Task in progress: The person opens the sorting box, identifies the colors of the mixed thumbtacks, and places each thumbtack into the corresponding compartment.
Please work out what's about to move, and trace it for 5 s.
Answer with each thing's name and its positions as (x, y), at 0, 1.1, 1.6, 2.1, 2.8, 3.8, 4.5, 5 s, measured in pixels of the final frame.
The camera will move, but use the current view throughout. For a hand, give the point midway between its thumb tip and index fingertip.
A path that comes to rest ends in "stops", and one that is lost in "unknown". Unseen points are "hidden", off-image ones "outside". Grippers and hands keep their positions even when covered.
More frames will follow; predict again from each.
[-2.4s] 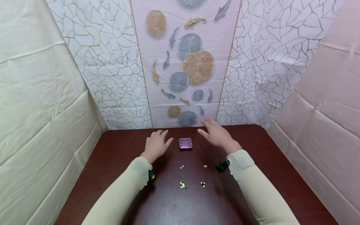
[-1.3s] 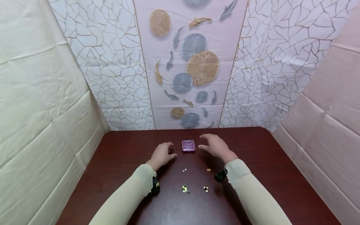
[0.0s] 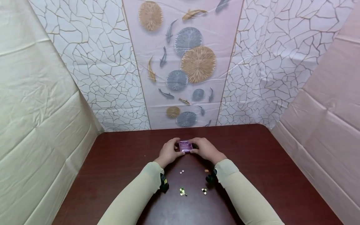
left hand: (186, 145) (186, 145) (186, 146) (183, 147) (184, 170) (184, 153) (185, 144) (186, 143)
right hand: (193, 145) (192, 138) (192, 136) (195, 133) (207, 140) (212, 144) stops

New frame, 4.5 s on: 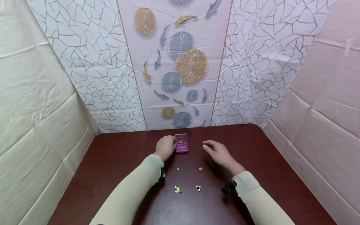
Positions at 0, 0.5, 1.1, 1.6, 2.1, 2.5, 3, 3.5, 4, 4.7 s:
left hand: (180, 143) (181, 143) (182, 142) (180, 150) (182, 165) (182, 167) (182, 168) (182, 164) (177, 147) (181, 143)
right hand: (206, 144) (206, 145) (204, 144) (202, 143) (201, 143) (200, 144) (199, 145) (199, 145) (200, 149) (200, 144)

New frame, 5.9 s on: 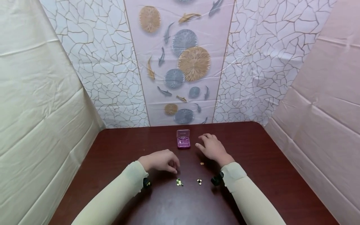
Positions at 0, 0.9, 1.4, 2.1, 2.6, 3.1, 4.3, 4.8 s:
green thumbtack: hidden (178, 180) (180, 182) (179, 174) (180, 160) (180, 145) hidden hidden
left hand: (182, 170) (182, 181) (183, 182) (182, 172) (183, 158) (185, 145) (183, 144) (185, 164)

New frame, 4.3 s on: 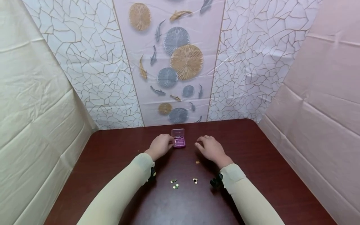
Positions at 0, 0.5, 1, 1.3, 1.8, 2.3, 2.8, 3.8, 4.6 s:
green thumbtack: (175, 181) (175, 181) (176, 180) (176, 181) (176, 172) (174, 146) hidden hidden hidden
left hand: (178, 144) (181, 164) (180, 178) (179, 179) (180, 170) (178, 146) (179, 143) (178, 142) (176, 180)
right hand: (200, 142) (197, 142) (196, 143) (197, 142) (197, 143) (197, 143) (197, 142) (194, 143) (191, 143)

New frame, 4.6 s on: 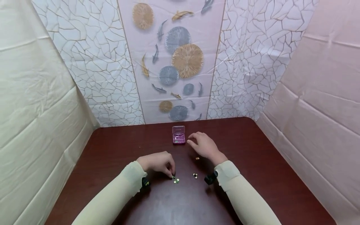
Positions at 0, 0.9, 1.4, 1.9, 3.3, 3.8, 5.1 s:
green thumbtack: (173, 178) (169, 151) (171, 142) hidden hidden hidden hidden
green thumbtack: (173, 178) (173, 178) (173, 178) (173, 178) (173, 178) (175, 177) (178, 154)
left hand: (177, 175) (174, 149) (175, 141) (179, 139) (177, 172) (178, 176) (182, 153)

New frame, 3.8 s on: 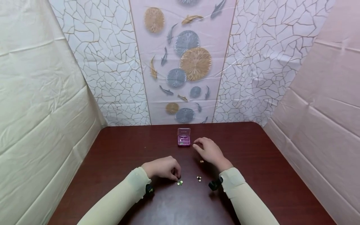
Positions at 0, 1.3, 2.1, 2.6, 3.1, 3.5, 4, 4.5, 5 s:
green thumbtack: (178, 179) (182, 156) (177, 147) hidden hidden hidden hidden hidden hidden
left hand: (182, 178) (186, 155) (182, 145) (184, 142) (184, 141) (184, 142) (186, 154) (186, 175) (186, 181)

